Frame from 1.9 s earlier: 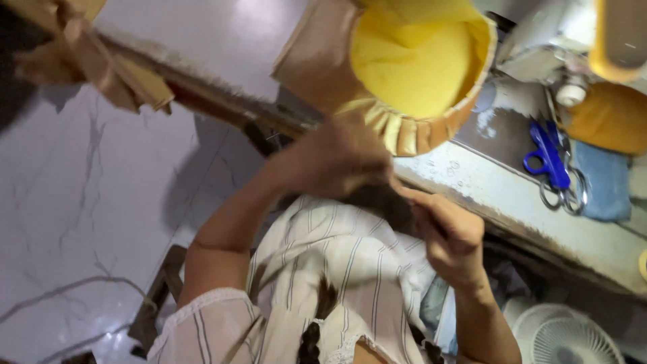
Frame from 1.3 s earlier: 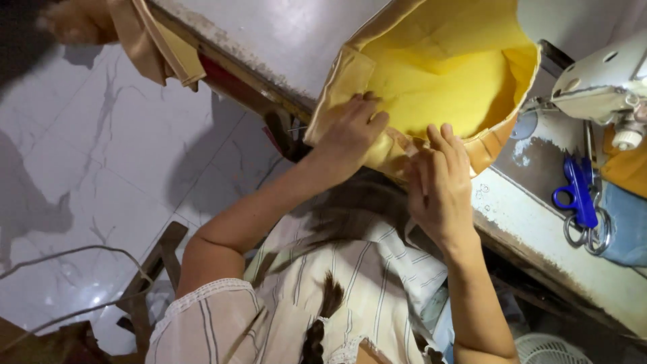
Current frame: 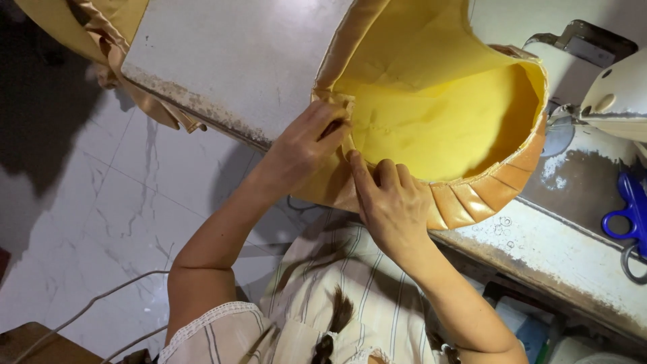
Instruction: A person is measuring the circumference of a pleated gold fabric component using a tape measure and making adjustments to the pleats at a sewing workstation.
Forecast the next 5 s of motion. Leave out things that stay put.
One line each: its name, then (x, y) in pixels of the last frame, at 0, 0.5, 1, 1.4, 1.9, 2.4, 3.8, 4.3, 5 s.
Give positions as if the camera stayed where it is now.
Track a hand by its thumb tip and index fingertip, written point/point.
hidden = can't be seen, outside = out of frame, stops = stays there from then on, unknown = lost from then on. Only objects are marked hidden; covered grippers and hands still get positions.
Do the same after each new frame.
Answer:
pale pink tape measure: (347, 142) (350, 138) (350, 140) (355, 152) (356, 154) (370, 157) (384, 169) (333, 147) (414, 176)
left hand: (348, 129)/(350, 128) (348, 118)/(350, 124) (347, 116)/(348, 126) (348, 114)/(345, 124) (352, 117)/(349, 126) (369, 147)/(370, 158) (368, 151)/(366, 157) (386, 167)/(409, 164) (390, 163)/(400, 171)
right hand: (364, 175)/(356, 156) (370, 173)/(357, 151) (370, 173)/(357, 151) (368, 170)/(367, 163) (370, 163)/(375, 172) (379, 175)/(375, 175) (408, 178)/(407, 180) (408, 177)/(412, 187) (423, 190)/(433, 196)

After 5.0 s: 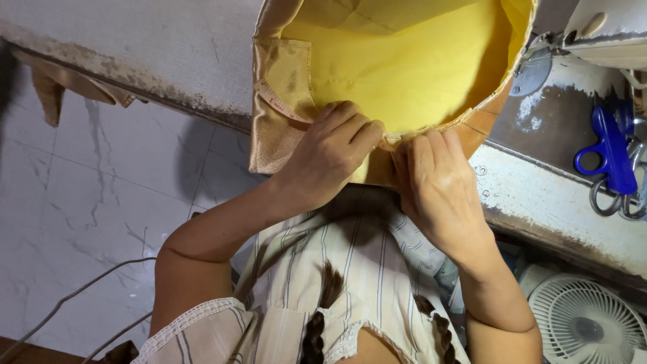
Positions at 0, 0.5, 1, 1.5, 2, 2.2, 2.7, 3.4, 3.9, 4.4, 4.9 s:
pale pink tape measure: (389, 140) (391, 137) (392, 136) (321, 129) (342, 132) (337, 113) (381, 157) (380, 149) (383, 145) (308, 97) (310, 98)
left hand: (361, 127)/(373, 136) (360, 126)/(373, 139) (358, 131)/(374, 142) (392, 143)/(420, 126) (378, 142)/(415, 139) (370, 138)/(399, 146) (335, 133)/(360, 149) (339, 131)/(361, 148) (335, 128)/(359, 146) (337, 127)/(355, 147) (333, 130)/(351, 147)
right hand: (401, 154)/(412, 160) (414, 138)/(418, 143) (413, 137)/(417, 139) (418, 138)/(423, 142) (498, 100)/(492, 91) (484, 118)/(491, 119) (395, 179)/(412, 173) (406, 151)/(415, 159) (412, 138)/(416, 149) (413, 141)/(417, 154) (410, 146)/(416, 160)

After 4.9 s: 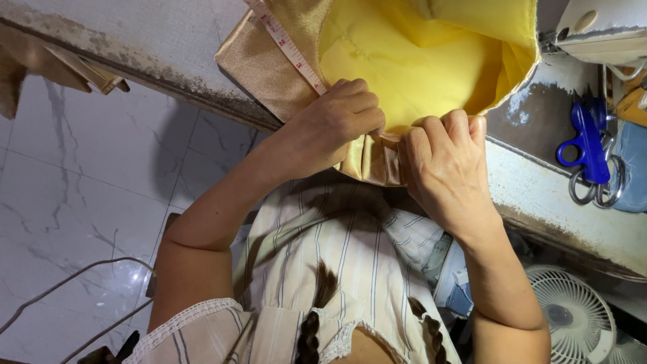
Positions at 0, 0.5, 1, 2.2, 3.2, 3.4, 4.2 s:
pleated gold satin piece with yellow lining: (394, 63) (394, 64) (394, 66) (391, 65) (381, 63) stops
pale pink tape measure: (317, 86) (320, 87) (319, 86) (331, 99) (333, 122) stops
left hand: (338, 119)/(358, 135) (346, 120)/(358, 139) (350, 119)/(361, 140) (379, 143)/(418, 118) (395, 139)/(402, 141) (394, 139)/(401, 141) (389, 144)/(397, 147)
right hand: (415, 136)/(420, 149) (407, 136)/(415, 144) (401, 139)/(415, 147) (407, 141)/(416, 153) (430, 173)/(446, 160) (449, 147)/(460, 148) (473, 127)/(459, 138)

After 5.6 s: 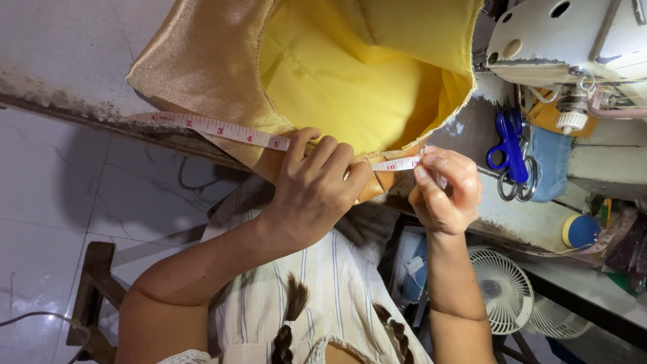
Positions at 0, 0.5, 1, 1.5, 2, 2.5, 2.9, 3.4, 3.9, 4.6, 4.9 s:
right hand: (418, 155)/(413, 172) (416, 160)/(414, 181) (413, 164)/(412, 185) (417, 150)/(413, 164) (417, 152)/(412, 167) (416, 149)/(412, 164) (418, 149)/(412, 164) (419, 148)/(412, 163) (419, 149)/(414, 162) (420, 144)/(414, 158) (421, 144)/(415, 156)

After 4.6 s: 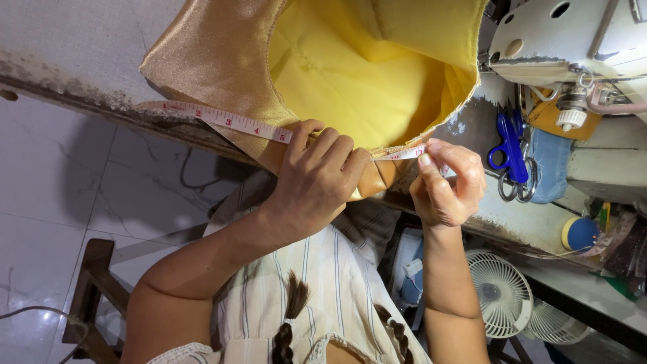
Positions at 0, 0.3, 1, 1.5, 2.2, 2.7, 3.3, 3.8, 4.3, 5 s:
pleated gold satin piece with yellow lining: (334, 73) (333, 73) (335, 77) (362, 129) (353, 118) (306, 118) (284, 81) (275, 69) (319, 135) (293, 110)
pale pink tape measure: (283, 135) (282, 136) (284, 135) (399, 236) (442, 274) (417, 264) (439, 187) (414, 161) (432, 236) (256, 167)
left hand: (358, 148)/(350, 162) (356, 148)/(351, 162) (353, 151)/(357, 160) (343, 216)/(348, 227) (423, 218)/(436, 201) (270, 176)/(297, 174) (308, 165)/(317, 155) (268, 161)/(275, 154) (244, 168)/(222, 150) (156, 122)/(173, 113)
right hand: (423, 147)/(416, 161) (424, 147)/(418, 159) (434, 155)/(424, 164) (483, 250)/(467, 256) (458, 279)/(447, 275) (434, 269)/(430, 270) (461, 106)/(464, 102) (413, 85)/(417, 94) (459, 186)/(451, 190) (273, 172)/(276, 174)

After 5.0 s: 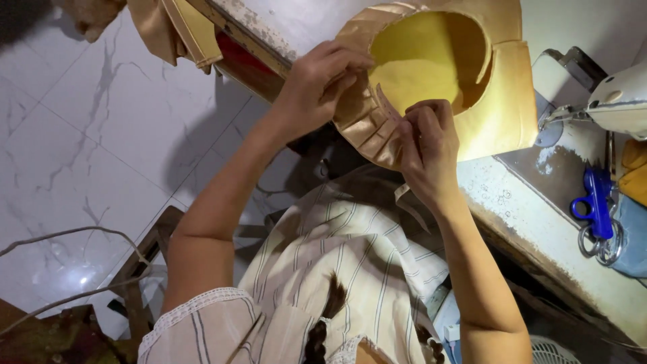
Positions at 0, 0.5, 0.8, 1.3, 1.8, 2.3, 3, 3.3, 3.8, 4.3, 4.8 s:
pleated gold satin piece with yellow lining: (435, 83) (433, 73) (429, 72) (430, 73) (438, 68) (431, 72) (427, 70) (429, 69) (435, 73) (434, 73) (433, 78)
pale pink tape measure: (394, 116) (384, 106) (380, 104) (396, 109) (381, 116) (368, 103) (369, 99) (367, 99) (369, 105) (386, 119) (388, 118)
left hand: (350, 69)/(370, 61) (378, 55)/(386, 66) (363, 60)/(380, 78) (373, 77)/(380, 82) (372, 102)/(372, 106) (354, 102)/(364, 73) (352, 104)/(353, 93) (354, 96)/(356, 87) (355, 79)/(360, 93) (359, 85)/(363, 95) (363, 88)/(369, 95)
right hand: (405, 122)/(406, 126) (396, 116)/(397, 121) (393, 114)/(394, 119) (390, 115)/(399, 100) (376, 120)/(382, 108) (369, 102)/(378, 120) (374, 101)/(377, 114) (370, 102)/(375, 115) (373, 106)/(379, 119) (404, 130)/(399, 128) (409, 135)/(402, 128)

